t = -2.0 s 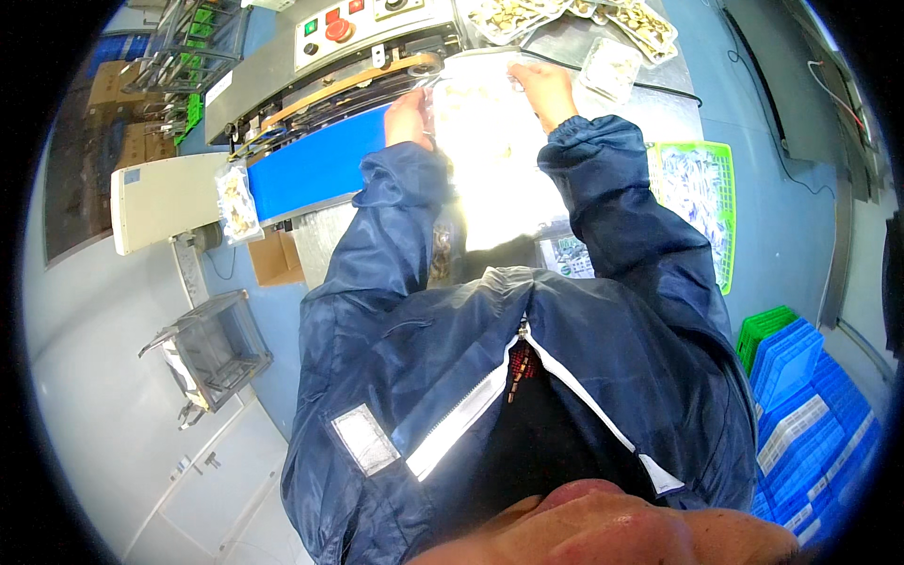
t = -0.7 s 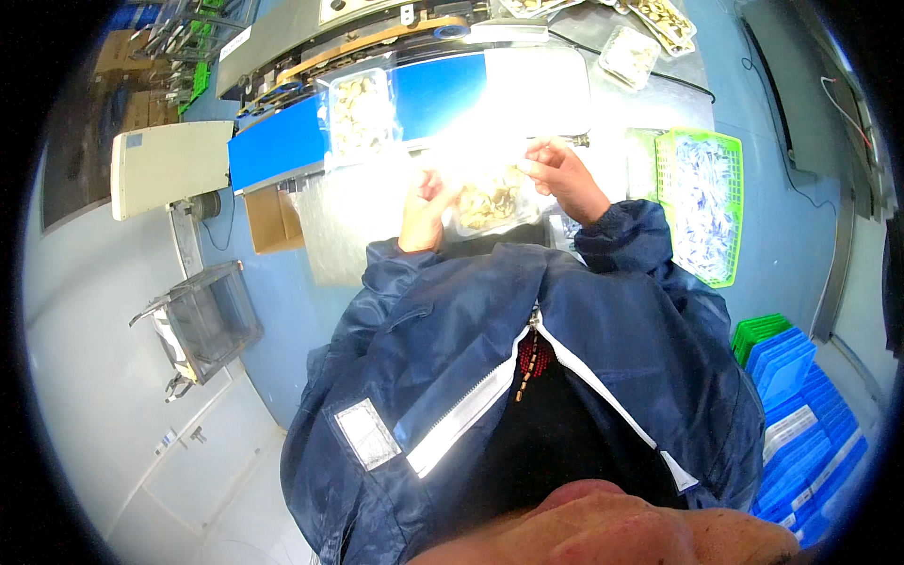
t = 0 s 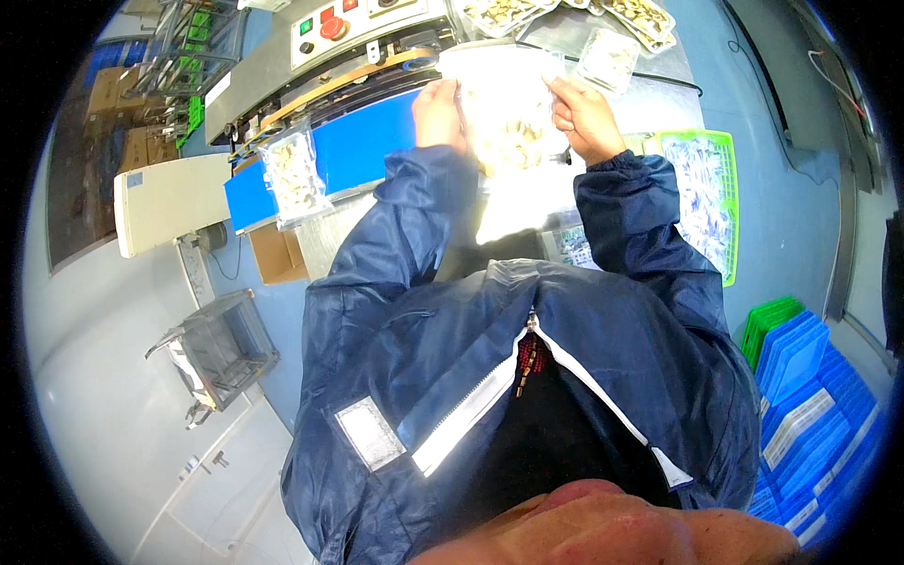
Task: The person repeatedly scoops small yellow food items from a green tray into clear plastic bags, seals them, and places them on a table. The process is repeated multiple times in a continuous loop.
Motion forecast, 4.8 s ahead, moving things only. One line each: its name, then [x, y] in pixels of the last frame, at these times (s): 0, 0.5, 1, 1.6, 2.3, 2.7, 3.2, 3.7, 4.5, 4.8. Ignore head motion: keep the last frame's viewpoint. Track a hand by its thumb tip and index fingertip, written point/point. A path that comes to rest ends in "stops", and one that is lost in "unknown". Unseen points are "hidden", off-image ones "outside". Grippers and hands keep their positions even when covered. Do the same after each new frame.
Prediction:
clear bag with tray of yellow slices: [503, 113] [492, 103] [448, 121] [293, 226] [293, 226] [293, 226] [293, 226] [293, 226] hidden hidden
left hand: [451, 79]/[459, 79] [432, 76]/[439, 76] [379, 91]/[375, 89] [509, 220]/[497, 193] [511, 243]/[500, 225] [530, 245]/[520, 218] [497, 283]/[485, 267] [726, 293]/[730, 281] [663, 93]/[644, 70] [645, 86]/[623, 61]
right hand: [550, 78]/[550, 88] [528, 62]/[526, 74] [468, 72]/[472, 82] [584, 196]/[597, 178] [608, 247]/[621, 219] [603, 259]/[619, 225] [611, 304]/[613, 282] [794, 494]/[812, 487] [816, 351]/[816, 349] [825, 277]/[825, 274]

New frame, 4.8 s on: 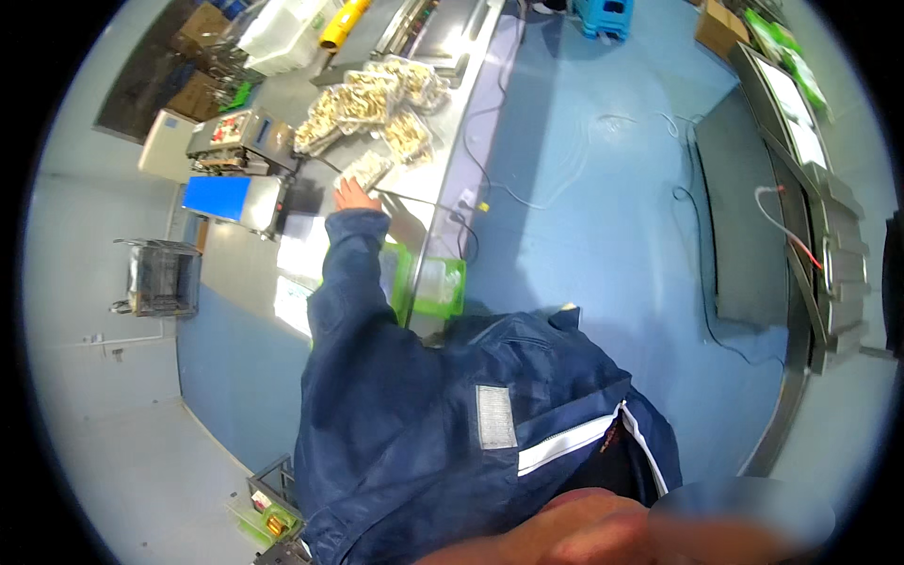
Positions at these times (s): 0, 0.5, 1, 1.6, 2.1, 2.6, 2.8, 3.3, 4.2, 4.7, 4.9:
wrapped tray of yellow slices: [364, 171] [381, 169] [335, 189] [339, 208] [339, 208] [339, 208] [339, 208] hidden hidden hidden hidden
wrapped tray of yellow slices: [367, 99] [367, 99] [369, 115] [377, 184] [377, 184] [377, 184] [377, 184] hidden hidden hidden hidden
wrapped tray of yellow slices: [410, 79] [410, 79] [410, 79] [402, 85] [395, 82] [412, 101] [412, 101] hidden hidden hidden hidden
left hand: [374, 199]/[353, 177] [383, 191]/[364, 163] [327, 187]/[323, 185] [390, 108]/[375, 116] [411, 103]/[396, 102] [373, 189]/[363, 199] [391, 225]/[383, 230] [393, 12]/[373, 15] outside outside [375, 15]/[366, 22]
right hand: [676, 468]/[680, 464] [462, 75]/[460, 54] [359, 106]/[362, 79] [407, 77]/[429, 62] [402, 73]/[414, 75] [466, 33]/[467, 41] [518, 3]/[520, 8] outside outside outside outside

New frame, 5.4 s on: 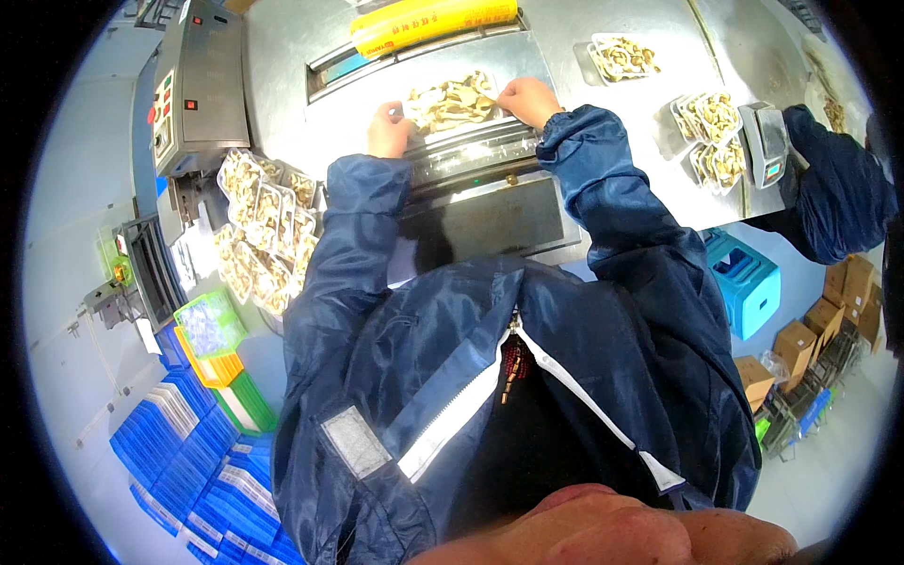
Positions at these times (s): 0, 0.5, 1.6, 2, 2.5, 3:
clear cling film sheet: [449, 82] [452, 125] [467, 129] [444, 95] [447, 92] [447, 101]
left hand: [405, 121]/[399, 104] [382, 152]/[372, 141] [384, 178]/[385, 178] [298, 147]/[303, 148] [397, 95]/[391, 85] [403, 106]/[405, 108]
right hand: [500, 99]/[506, 103] [537, 109]/[540, 109] [538, 136]/[537, 132] [569, 78]/[565, 72] [489, 74]/[489, 60] [488, 85]/[496, 86]

